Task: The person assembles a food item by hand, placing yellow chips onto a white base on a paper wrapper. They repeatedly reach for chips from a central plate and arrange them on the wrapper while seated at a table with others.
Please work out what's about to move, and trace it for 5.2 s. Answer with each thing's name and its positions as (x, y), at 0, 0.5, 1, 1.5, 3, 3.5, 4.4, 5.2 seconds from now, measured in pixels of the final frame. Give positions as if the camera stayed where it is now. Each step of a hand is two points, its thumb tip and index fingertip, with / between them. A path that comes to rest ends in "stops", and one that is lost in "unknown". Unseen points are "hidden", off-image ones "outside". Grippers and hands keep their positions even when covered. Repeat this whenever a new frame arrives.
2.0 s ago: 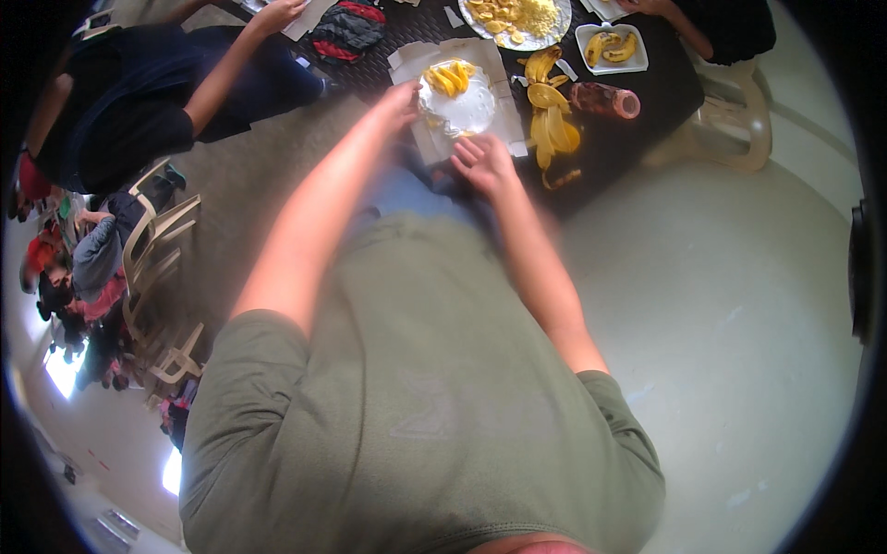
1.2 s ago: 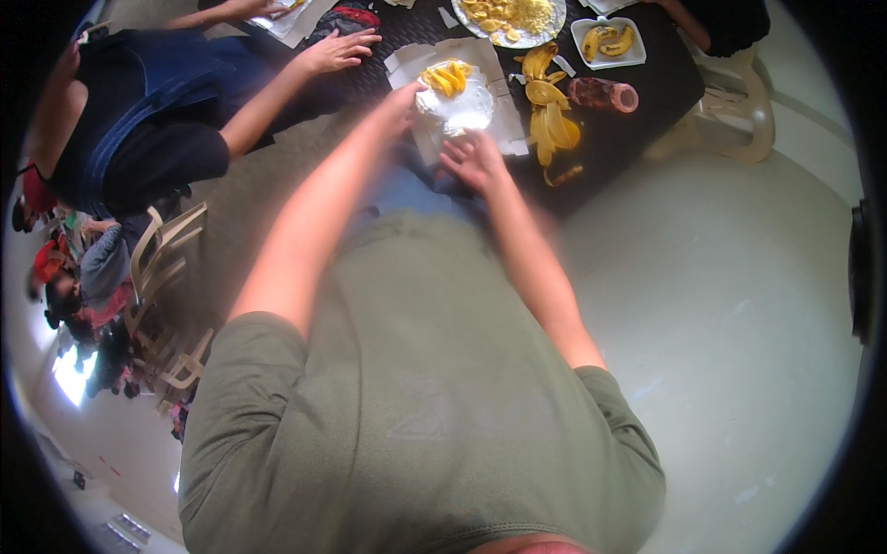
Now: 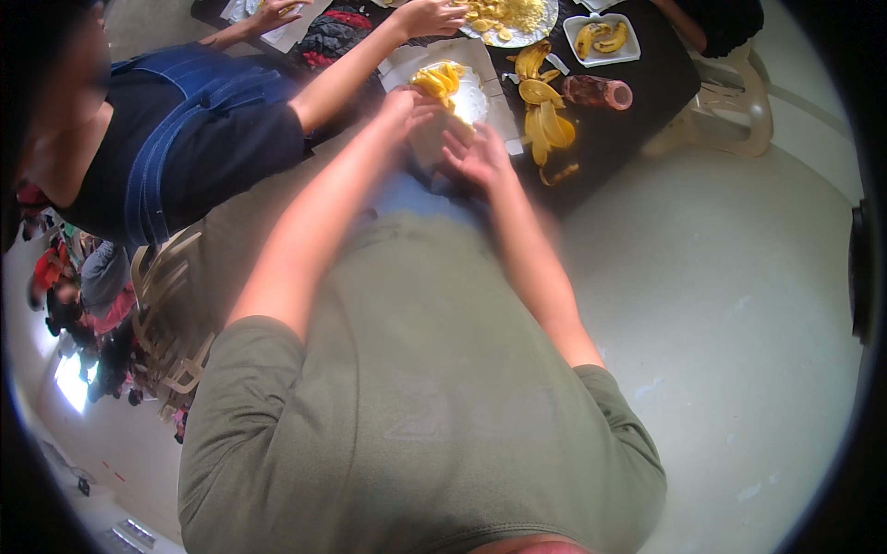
left hand: (419, 96)/(427, 88) (424, 91)/(426, 87) (443, 117)/(459, 101) (440, 124)/(463, 100) (440, 130)/(463, 109) (439, 133)/(466, 112) (435, 133)/(452, 106) (429, 132)/(448, 109)
right hand: (475, 123)/(457, 119) (474, 127)/(458, 119) (479, 130)/(464, 123) (491, 123)/(491, 121) (485, 102)/(483, 98) (484, 103)/(484, 96) (473, 106)/(468, 96) (464, 108)/(459, 96)

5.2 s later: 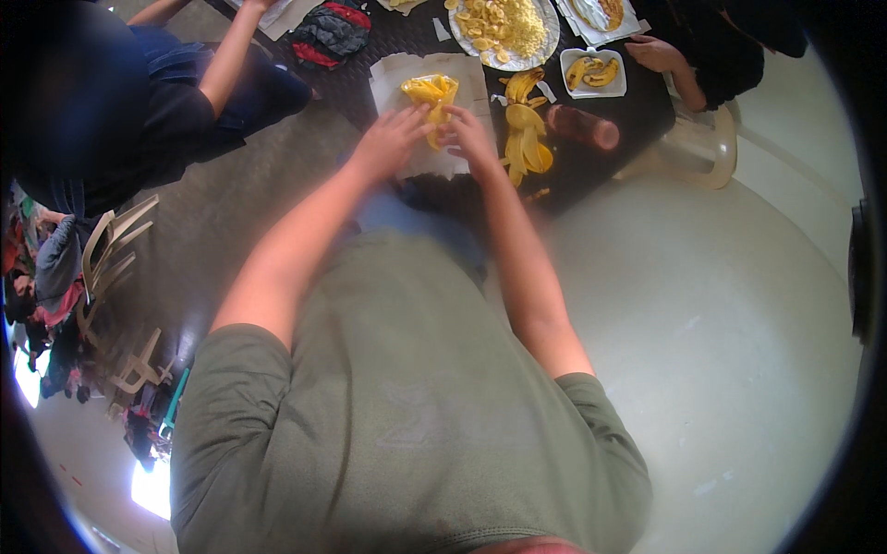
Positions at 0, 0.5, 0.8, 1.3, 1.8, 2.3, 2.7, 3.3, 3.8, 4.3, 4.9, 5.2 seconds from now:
left hand: (408, 144)/(431, 123) (402, 143)/(430, 124) (398, 145)/(422, 124) (396, 140)/(427, 121) (394, 143)/(426, 123) (398, 144)/(432, 125) (390, 145)/(422, 124) (392, 148)/(426, 124) (391, 144)/(423, 120) stops
right hand: (448, 123)/(443, 110) (435, 131)/(453, 109) (431, 134)/(452, 108) (430, 134)/(451, 108) (428, 135)/(450, 111) (430, 137)/(454, 115) (439, 128)/(456, 117) (435, 131)/(450, 123) (423, 136)/(445, 118) (431, 139)/(446, 128) (429, 131)/(437, 130) (425, 133)/(432, 131)

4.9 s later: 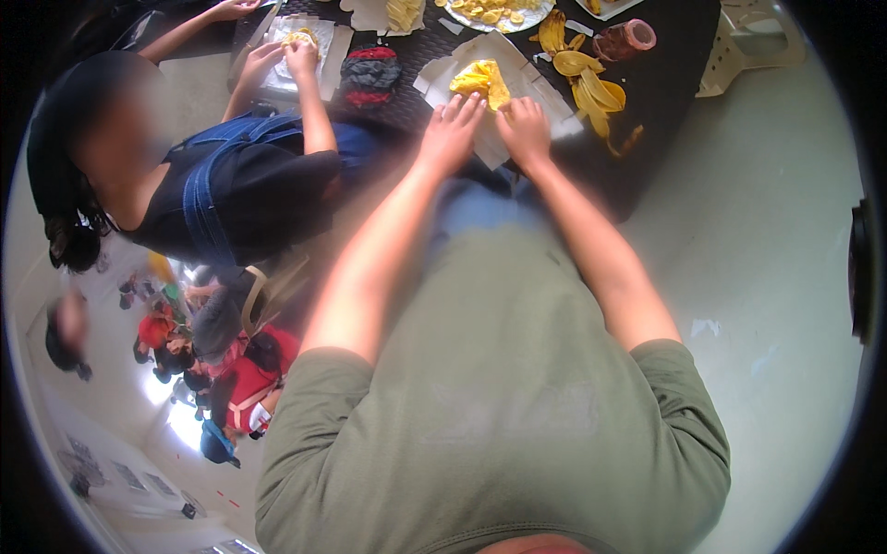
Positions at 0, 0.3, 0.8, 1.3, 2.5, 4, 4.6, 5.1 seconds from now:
left hand: (466, 133)/(483, 101) (467, 135)/(484, 102) (471, 134)/(493, 105) (477, 136)/(479, 104) (478, 141)/(468, 119) (474, 149)/(470, 132) (469, 141)/(467, 128) (470, 150)/(470, 133)
right hand: (499, 115)/(505, 111) (496, 118)/(502, 113) (498, 130)/(498, 117) (508, 111)/(514, 95) (526, 140)/(523, 112) (524, 143)/(522, 107) (516, 129)/(521, 93) (514, 124)/(523, 96)

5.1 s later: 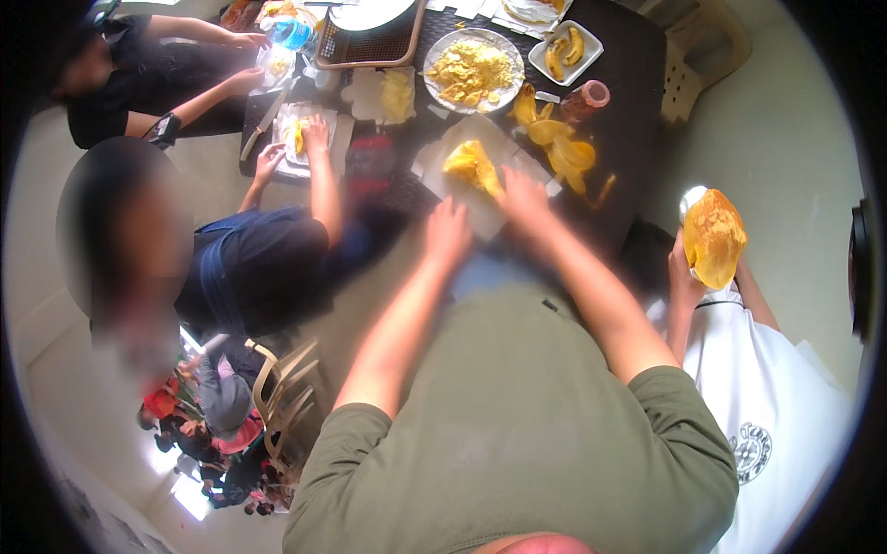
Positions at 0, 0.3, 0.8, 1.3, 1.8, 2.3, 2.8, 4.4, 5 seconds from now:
large metal bowl of white cream: (369, 7) (369, 7) (369, 7) (369, 7) (369, 7) (369, 7) (369, 7) outside outside
left hand: (464, 224)/(463, 209) (463, 215)/(459, 199) (459, 196)/(454, 188) (459, 198)/(456, 190) (402, 103)/(396, 92) (394, 81)/(393, 58) (398, 75)/(392, 66) (374, 24)/(389, 27) (388, 26)/(397, 24)
right hand: (500, 195)/(506, 168) (497, 188)/(505, 165) (491, 188)/(501, 168) (490, 189)/(502, 170) (492, 189)/(505, 170) (500, 192)/(514, 180) stops

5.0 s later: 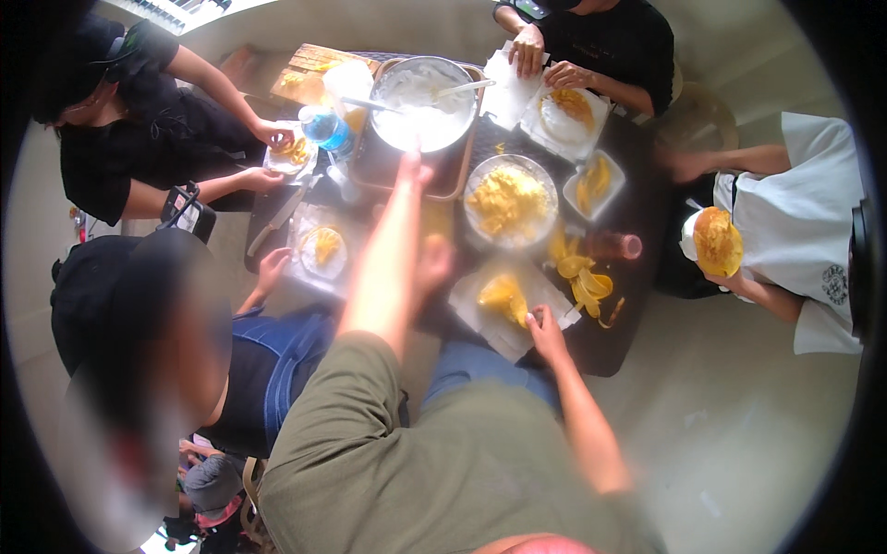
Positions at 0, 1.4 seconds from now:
large metal bowl of white cream: (423, 104) (572, 281)
left hand: (411, 131)/(417, 126) (453, 258)/(461, 249)
right hand: (526, 313)/(533, 307) (577, 324)/(577, 316)

